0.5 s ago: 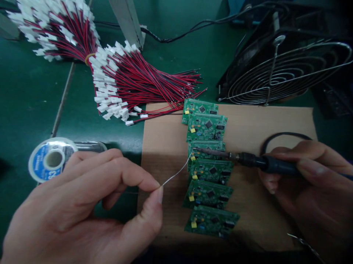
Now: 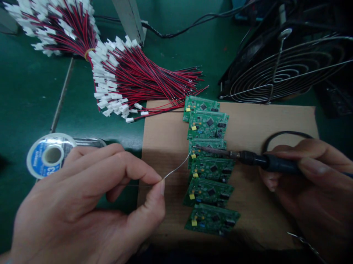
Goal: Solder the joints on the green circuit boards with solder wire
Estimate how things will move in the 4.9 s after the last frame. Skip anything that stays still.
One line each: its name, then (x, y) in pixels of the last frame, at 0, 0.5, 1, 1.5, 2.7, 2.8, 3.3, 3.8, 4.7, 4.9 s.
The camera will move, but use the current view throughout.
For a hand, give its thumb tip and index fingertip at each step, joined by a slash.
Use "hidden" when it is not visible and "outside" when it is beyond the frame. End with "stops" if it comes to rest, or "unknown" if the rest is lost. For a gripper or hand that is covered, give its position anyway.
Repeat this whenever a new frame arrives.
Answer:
soldering iron with dark blue handle: (269, 163) (271, 162) (270, 163) (269, 163) (268, 164) (268, 163) (270, 161) (284, 135) (277, 138) (274, 137)
strand of solder wire: (175, 170) (176, 170) (177, 171) (177, 168) (178, 169) (178, 169) (178, 168) (175, 144) (179, 133) (179, 135)
right hand: (292, 159)/(289, 163) (297, 158)/(290, 162) (293, 158)/(287, 163) (292, 160)/(285, 162) (293, 160)/(288, 163) (294, 160)/(288, 163) (298, 159)/(292, 162) (314, 136)/(308, 138) (303, 136)/(293, 137) (296, 136)/(288, 137)

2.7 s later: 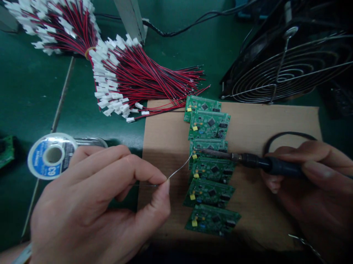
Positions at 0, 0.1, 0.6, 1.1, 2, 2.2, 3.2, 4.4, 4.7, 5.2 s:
soldering iron with dark blue handle: (270, 165) (270, 165) (272, 163) (287, 136) (279, 139) (276, 139) (271, 139) stops
strand of solder wire: (179, 169) (179, 169) (179, 169) (176, 144) (179, 134) (180, 136) (180, 131) stops
left hand: (158, 178)/(155, 185) (158, 178)/(156, 185) (160, 177)/(157, 186) (161, 150)/(159, 157) (161, 142)/(161, 152) (162, 143)/(161, 154) (164, 138)/(164, 147) (165, 136)/(166, 144) stops
right hand: (296, 162)/(290, 165) (296, 162)/(291, 165) (300, 160)/(294, 163) (318, 138)/(311, 140) (306, 137)/(296, 138) (299, 138)/(291, 138) (293, 141)/(290, 139) (295, 138)/(293, 135) (293, 138)/(290, 137) (294, 141)/(291, 139)

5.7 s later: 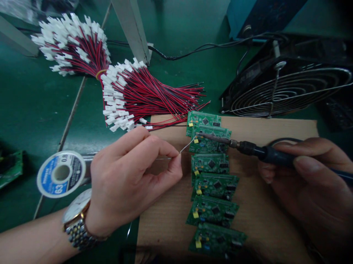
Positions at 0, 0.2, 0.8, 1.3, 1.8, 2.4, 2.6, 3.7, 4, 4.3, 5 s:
soldering iron with dark blue handle: (270, 155) (272, 153) (271, 152) (270, 152) (273, 148) (271, 152) (270, 152) (272, 151) (275, 149) (291, 144) (303, 143)
strand of solder wire: (186, 147) (185, 148) (186, 147) (186, 148) (186, 147) (186, 146) (186, 145) (187, 146) (187, 143) (204, 149) (203, 141)
left hand: (171, 151)/(171, 160) (171, 153)/(170, 160) (170, 152)/(170, 161) (170, 152)/(170, 161) (171, 152)/(170, 159) (171, 150)/(171, 159) (168, 149)/(170, 158) (174, 153)/(172, 159) (173, 150)/(172, 156) (185, 151)/(186, 155) (183, 146)/(186, 150)
right hand: (291, 161)/(287, 155) (296, 158)/(290, 153) (297, 159)/(294, 152) (284, 160)/(283, 151) (303, 154)/(295, 147) (299, 157)/(291, 152) (294, 157)/(289, 151) (300, 155)/(292, 150) (306, 153)/(297, 150) (322, 146)/(308, 146) (347, 144)/(317, 143)

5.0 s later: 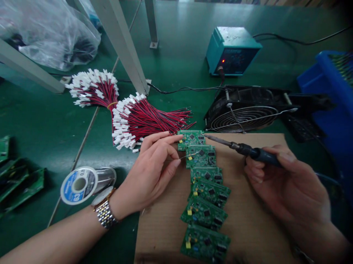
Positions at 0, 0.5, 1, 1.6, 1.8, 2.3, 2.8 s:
soldering iron with dark blue handle: (258, 155) (266, 155) (269, 160) (276, 159) (285, 162) (308, 170) (305, 168)
green circuit board: (191, 139) (196, 139) (191, 154) (197, 152) (197, 153) (174, 152) (204, 192)
green circuit board: (200, 156) (200, 156) (209, 155) stops
left hand: (174, 160)/(176, 163) (184, 137)/(185, 140) (163, 156)/(163, 158) (183, 155)/(176, 161) (182, 150)/(175, 158) (155, 151)/(149, 151) (184, 178)/(167, 189)
right hand: (279, 155)/(268, 154) (287, 155)/(275, 156) (290, 159)/(279, 160) (300, 159)/(283, 159) (315, 164)/(295, 162) outside/(317, 167) (341, 173)/(316, 169)

